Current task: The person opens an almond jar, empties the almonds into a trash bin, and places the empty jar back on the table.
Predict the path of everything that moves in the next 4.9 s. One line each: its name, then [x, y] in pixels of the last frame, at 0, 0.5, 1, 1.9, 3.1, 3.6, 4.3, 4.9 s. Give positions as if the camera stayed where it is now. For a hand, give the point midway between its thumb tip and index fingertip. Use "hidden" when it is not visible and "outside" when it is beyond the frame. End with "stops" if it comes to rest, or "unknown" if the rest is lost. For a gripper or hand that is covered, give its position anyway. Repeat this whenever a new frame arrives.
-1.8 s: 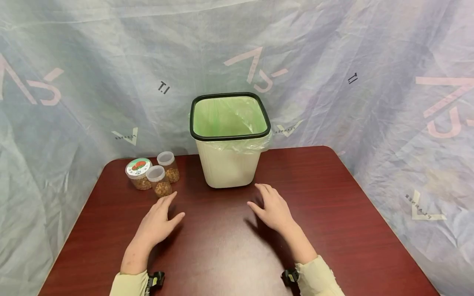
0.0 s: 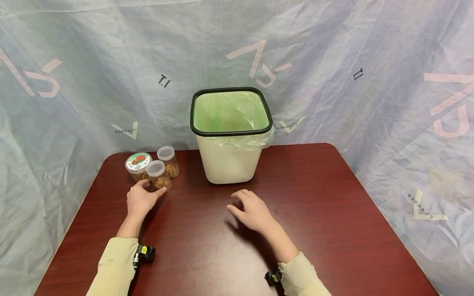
clear tall almond jar: [159, 177] [159, 177] [160, 176] [163, 177] [190, 179] [200, 180] [214, 185] [219, 187]
translucent plastic jar lid: [155, 168] [155, 168] [156, 167] [161, 169] [198, 170] [212, 175] [229, 180] [236, 184]
left hand: [156, 184] [161, 183] [162, 183] [166, 184] [185, 185] [192, 185] [204, 188] [207, 190]
right hand: [230, 202] [217, 204] [210, 206] [220, 203] [241, 190] [241, 181] [239, 179] [234, 184]

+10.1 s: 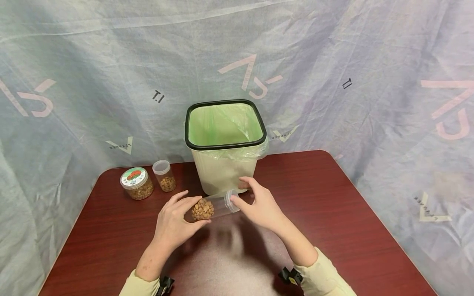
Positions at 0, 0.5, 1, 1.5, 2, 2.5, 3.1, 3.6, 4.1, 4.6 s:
translucent plastic jar lid: [233, 201] [233, 200] [234, 201] [233, 202] [233, 202] [232, 202] [233, 203] [233, 203] [237, 203] [246, 201]
right hand: [235, 190] [233, 196] [231, 201] [231, 203] [231, 198] [233, 197] [231, 203] [232, 205] [235, 204] [245, 203]

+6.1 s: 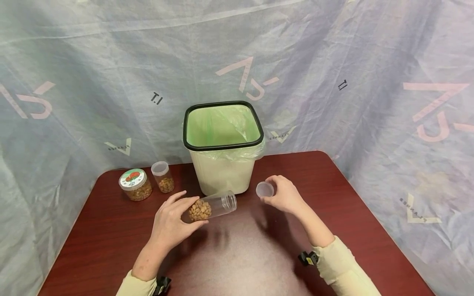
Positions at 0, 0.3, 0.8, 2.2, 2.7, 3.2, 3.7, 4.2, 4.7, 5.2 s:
translucent plastic jar lid: [265, 191] [270, 182] [271, 172] [270, 170] [270, 171] [270, 173] stops
right hand: [265, 191] [270, 183] [272, 172] [271, 170] [272, 171] [271, 173] [272, 174] [271, 176] [271, 176] [273, 167]

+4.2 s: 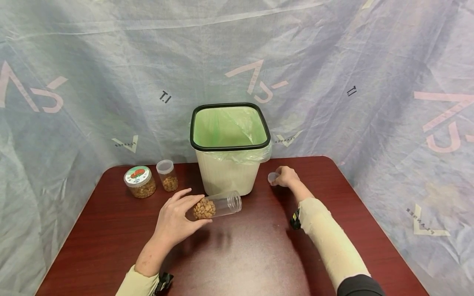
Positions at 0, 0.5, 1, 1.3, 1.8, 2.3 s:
right hand: [275, 179] [275, 180] [278, 170] [280, 160] [281, 142] [277, 125]

